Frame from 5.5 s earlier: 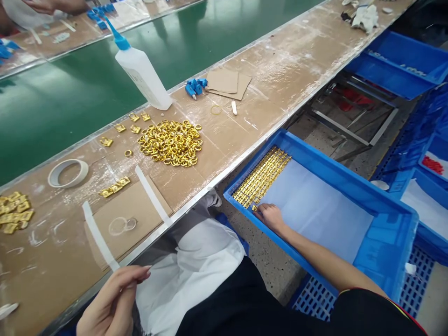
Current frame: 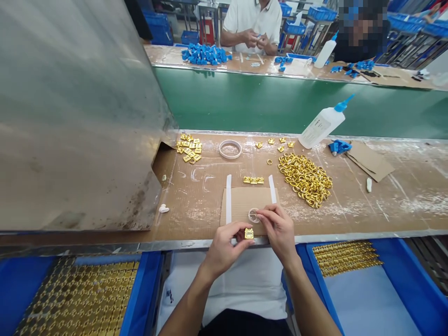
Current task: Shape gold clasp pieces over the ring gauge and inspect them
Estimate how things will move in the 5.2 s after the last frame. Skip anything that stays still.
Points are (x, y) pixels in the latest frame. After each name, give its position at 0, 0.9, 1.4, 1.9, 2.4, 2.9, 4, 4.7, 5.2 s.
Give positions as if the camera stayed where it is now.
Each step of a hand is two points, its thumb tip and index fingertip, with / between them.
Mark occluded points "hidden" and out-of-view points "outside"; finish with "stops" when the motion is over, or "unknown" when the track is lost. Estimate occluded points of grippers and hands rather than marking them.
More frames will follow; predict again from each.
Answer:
gold clasp piece: (249, 233) (245, 234) (247, 227) stops
thin wooden toothpick: (256, 216) (259, 215) (260, 212) (262, 213) (260, 225) (257, 226) stops
left hand: (255, 239)/(252, 231) (247, 239)/(249, 232) (250, 232)/(252, 226) stops
right hand: (259, 213)/(253, 213) (263, 212)/(257, 215) (267, 207)/(260, 213) (272, 207)/(263, 213) (269, 221)/(261, 224) (263, 225)/(256, 225) (260, 228)/(256, 231) stops

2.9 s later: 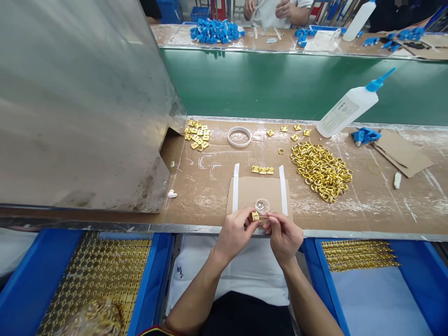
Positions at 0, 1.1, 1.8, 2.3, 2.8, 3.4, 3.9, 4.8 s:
gold clasp piece: (255, 216) (255, 217) (255, 217) (255, 218) (250, 224) (248, 238) (244, 241) (238, 212)
thin wooden toothpick: (265, 217) (264, 219) (264, 220) (264, 220) (277, 231) (259, 252) (256, 261) (267, 204)
left hand: (256, 220)/(260, 215) (258, 220)/(259, 216) (259, 220)/(259, 216) (259, 220)/(260, 216) (257, 230)/(255, 215) (253, 246)/(255, 225) (237, 246)/(258, 230) (237, 216)/(242, 206)
right hand: (271, 216)/(264, 216) (267, 219)/(263, 221) (269, 219)/(264, 221) (269, 219)/(262, 220) (288, 222)/(276, 227) (268, 240)/(258, 245) (264, 249)/(257, 253) (269, 203)/(264, 206)

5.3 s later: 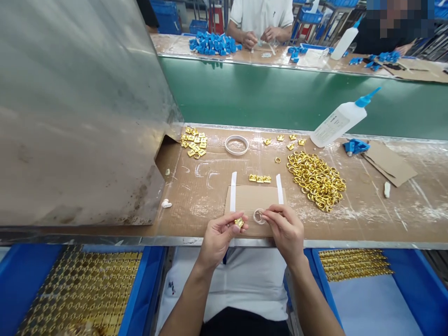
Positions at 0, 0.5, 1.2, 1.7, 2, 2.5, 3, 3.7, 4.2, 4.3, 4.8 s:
thin wooden toothpick: (263, 214) (263, 215) (267, 213) (269, 212) (252, 226) (245, 226) stops
left hand: (240, 227)/(242, 214) (246, 233)/(247, 223) (242, 228)/(244, 220) (239, 227)/(245, 220) (237, 232)/(244, 222) (233, 232)/(242, 221) stops
right hand: (265, 214)/(258, 214) (265, 212)/(259, 215) (276, 206)/(269, 209) (277, 204)/(270, 207) (261, 215)/(255, 218) (252, 221)/(247, 221) (250, 222)/(245, 222) stops

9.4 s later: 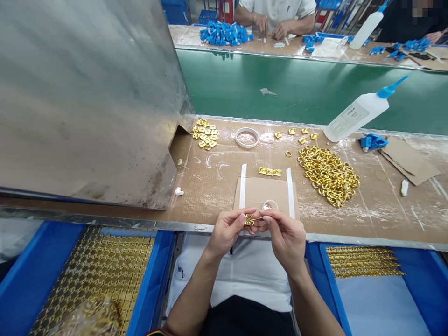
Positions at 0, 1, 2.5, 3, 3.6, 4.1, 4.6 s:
thin wooden toothpick: (259, 218) (281, 209) (279, 205) (281, 209) (259, 216) stops
right hand: (265, 214)/(257, 216) (286, 208)/(280, 208) (287, 200)/(283, 202) (289, 206)/(284, 208) (265, 215)/(260, 214) stops

